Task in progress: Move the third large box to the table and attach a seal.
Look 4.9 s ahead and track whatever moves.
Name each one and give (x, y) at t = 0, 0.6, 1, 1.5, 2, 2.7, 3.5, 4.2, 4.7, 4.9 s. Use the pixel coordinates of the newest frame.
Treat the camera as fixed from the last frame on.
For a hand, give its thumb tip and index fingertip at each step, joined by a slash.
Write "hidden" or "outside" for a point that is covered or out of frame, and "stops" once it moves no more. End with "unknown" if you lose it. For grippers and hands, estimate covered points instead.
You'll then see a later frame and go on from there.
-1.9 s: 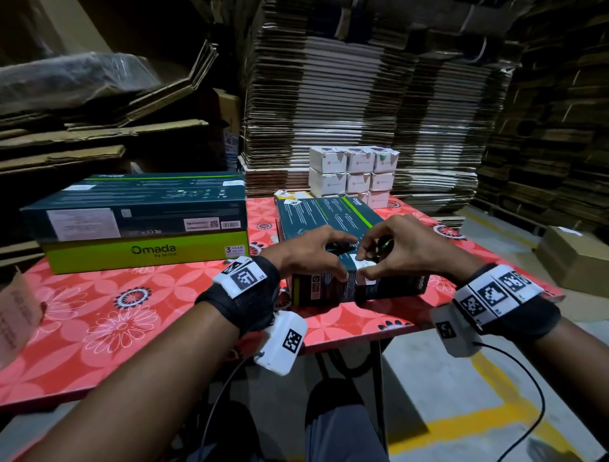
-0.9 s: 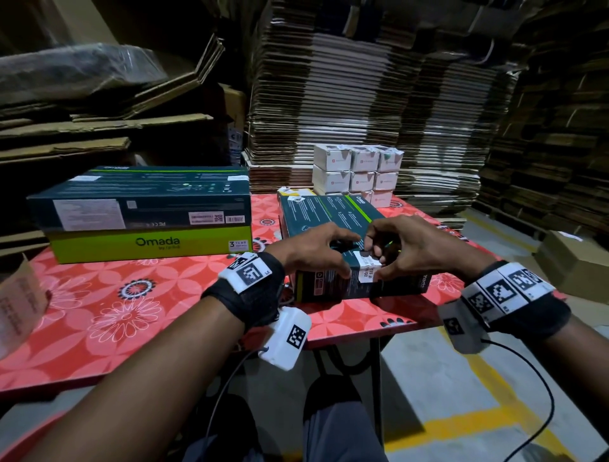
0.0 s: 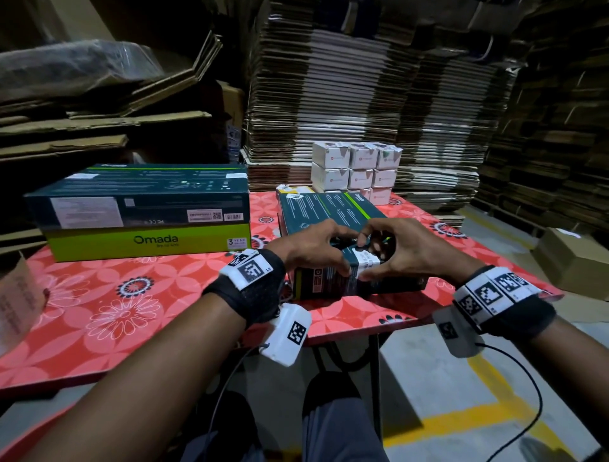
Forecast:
left hand: (351, 269)/(362, 239) (349, 268)/(359, 234) (350, 268)/(360, 235) (350, 271)/(356, 233) (349, 272)/(354, 233) (349, 272)/(353, 233) (349, 272)/(348, 224) (366, 266)/(361, 250) (368, 273)/(362, 249) (360, 279)/(364, 247)
right hand: (360, 280)/(361, 249) (364, 274)/(363, 242) (369, 279)/(360, 240) (366, 278)/(362, 237) (377, 269)/(370, 241) (365, 242)/(359, 244) (359, 248)/(359, 254) (368, 263)/(365, 255) (370, 278)/(368, 249) (379, 280)/(370, 249)

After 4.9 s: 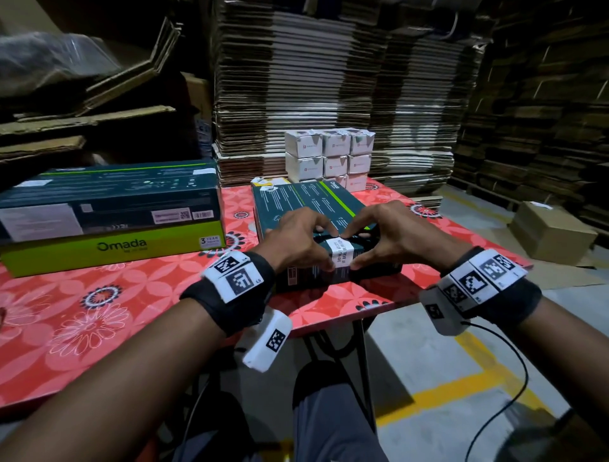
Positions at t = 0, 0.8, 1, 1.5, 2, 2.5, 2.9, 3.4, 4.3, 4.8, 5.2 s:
teal and green Omada box: (317, 224) (322, 235) (316, 241) (307, 234) (315, 234) (346, 226) (351, 225) (334, 231) (339, 227) (328, 228) (327, 228)
white seal sticker: (340, 251) (296, 185) stops
white seal sticker: (267, 188) (267, 188) (267, 188) (267, 188) (267, 188) (267, 188) (267, 188) hidden hidden hidden (381, 234)
left hand: (335, 268)/(337, 235) (301, 284)/(307, 238) (265, 283)/(294, 241) (383, 285)/(343, 265) (345, 289)/(362, 244) (280, 252)/(303, 223) (327, 247)/(336, 224) (273, 231)/(287, 213) (359, 275)/(358, 240) (302, 266)/(312, 236) (319, 259)/(323, 232)
right hand: (354, 267)/(344, 237) (366, 273)/(380, 247) (348, 285)/(369, 263) (384, 244)/(345, 222) (380, 258)/(379, 249) (364, 255)/(352, 231) (388, 251)/(373, 214) (339, 249)/(348, 244) (399, 254)/(380, 231) (349, 256)/(349, 243) (394, 245)/(370, 224)

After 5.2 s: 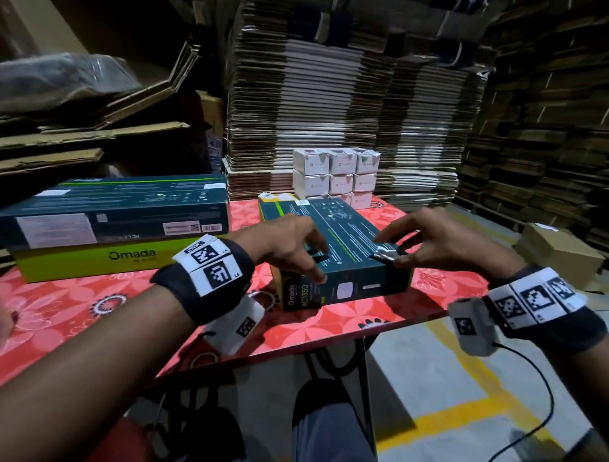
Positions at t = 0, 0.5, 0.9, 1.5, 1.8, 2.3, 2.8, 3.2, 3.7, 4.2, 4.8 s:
white seal sticker: (385, 253) (384, 254) (385, 254) (385, 252) (393, 231) (361, 244) (356, 249) (352, 244) (345, 244) stops
left hand: (324, 275)/(328, 249) (356, 273)/(355, 246) (354, 275)/(354, 249) (353, 273)/(353, 246) (352, 273)/(353, 245) (355, 250)/(349, 248) (356, 252)/(347, 255) (358, 248)/(351, 251) (340, 244)/(340, 247) stops
right hand: (398, 264)/(374, 243) (385, 253)/(368, 243) (392, 253)/(385, 249) (395, 257)/(385, 250) (394, 233)/(390, 231) (364, 243)/(362, 244) (357, 243)/(353, 245) (357, 239)/(353, 236) (354, 237)/(352, 237) (353, 239)/(346, 241) (355, 238)/(345, 240)

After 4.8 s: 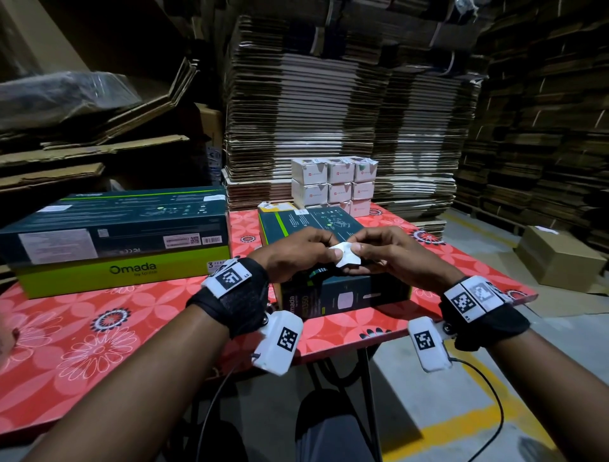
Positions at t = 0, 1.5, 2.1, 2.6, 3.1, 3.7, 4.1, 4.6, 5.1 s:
white seal sticker: (345, 253) (346, 251) (345, 244) (353, 251) (354, 259) (345, 270) (346, 272) (348, 277) (348, 280)
left hand: (339, 256)/(339, 259) (339, 260)/(336, 264) (337, 256)/(328, 256) (342, 265)/(337, 261) (334, 289)/(343, 255) (339, 288)/(347, 266) (337, 285)/(350, 265) stops
right hand: (354, 248)/(344, 250) (357, 252)/(349, 254) (358, 245)/(350, 241) (355, 258)/(353, 253) (367, 270)/(362, 266) (356, 277)/(351, 273) (358, 281)/(349, 276) (364, 293)/(356, 290) (354, 308)/(352, 304)

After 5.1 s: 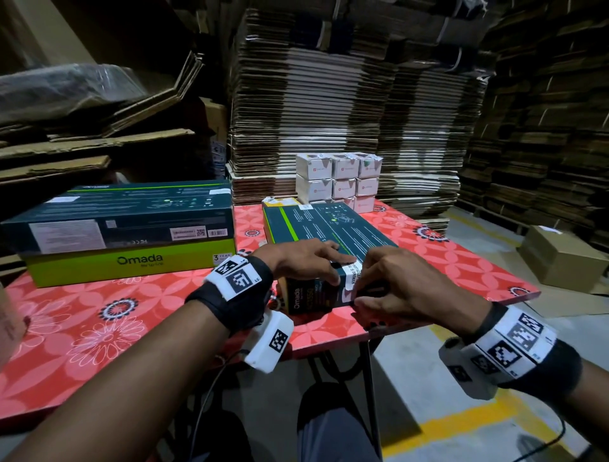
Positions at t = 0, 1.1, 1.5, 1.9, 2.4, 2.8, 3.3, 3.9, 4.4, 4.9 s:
left hand: (338, 278)/(357, 260) (338, 280)/(356, 262) (345, 282)/(358, 267) (337, 279)/(354, 258) (335, 278)/(355, 257) (336, 279)/(354, 256) (335, 283)/(351, 259) (334, 287)/(352, 257) (352, 300)/(350, 258) (347, 290)/(340, 251)
right hand: (358, 301)/(356, 297) (369, 277)/(373, 270) (350, 281)/(358, 264) (355, 287)/(361, 266) (355, 287)/(367, 269) (365, 282)/(371, 266) (352, 294)/(367, 266) (350, 292)/(372, 265) (373, 282)/(376, 268) (362, 288)/(376, 266)

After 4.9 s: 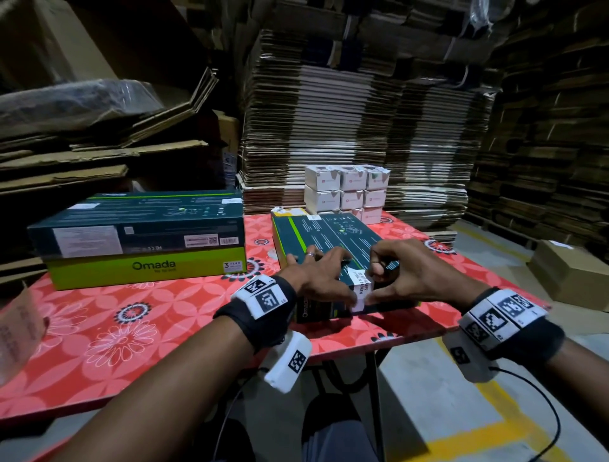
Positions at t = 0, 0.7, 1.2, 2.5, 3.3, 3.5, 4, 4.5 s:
left hand: (355, 299)/(348, 261) (358, 303)/(343, 255) (366, 291)/(349, 259) (347, 271)/(352, 270) (364, 272)/(354, 257) (343, 266)/(356, 255) (363, 298)/(357, 260) (354, 292)/(362, 261)
right hand: (370, 298)/(384, 276) (357, 269)/(348, 273) (359, 263)/(354, 270) (351, 262)/(344, 262) (356, 262)/(362, 260) (357, 256)/(367, 269) (368, 300)/(363, 265) (378, 295)/(365, 270)

